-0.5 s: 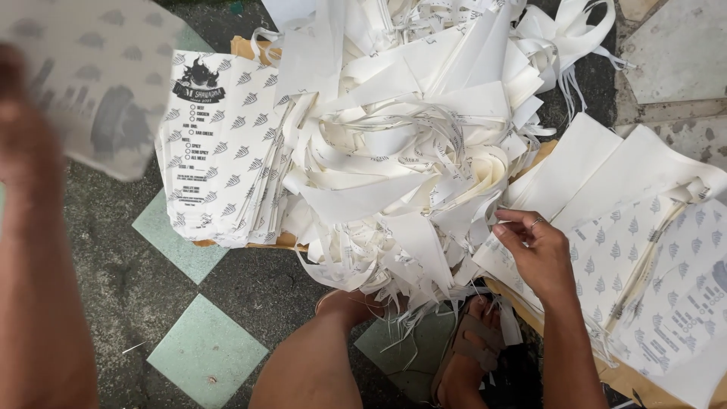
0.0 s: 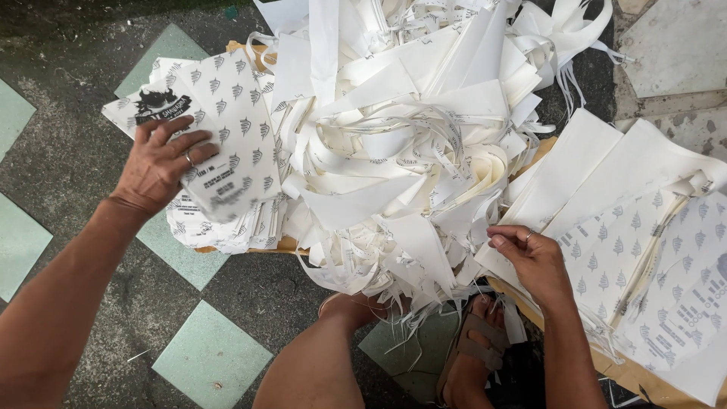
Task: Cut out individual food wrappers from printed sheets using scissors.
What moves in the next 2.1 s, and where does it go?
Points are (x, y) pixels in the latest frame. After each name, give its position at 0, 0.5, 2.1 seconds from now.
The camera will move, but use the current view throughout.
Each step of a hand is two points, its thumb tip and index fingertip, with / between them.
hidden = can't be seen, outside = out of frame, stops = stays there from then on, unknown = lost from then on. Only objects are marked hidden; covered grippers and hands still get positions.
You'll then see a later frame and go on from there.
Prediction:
cut-out printed food wrapper: (207, 131) (211, 134) (228, 177)
left hand: (197, 158)/(218, 147) (178, 182)/(219, 160) (350, 293)/(383, 297)
right hand: (494, 240)/(489, 232) (496, 241)/(489, 233) (592, 284)/(600, 273)

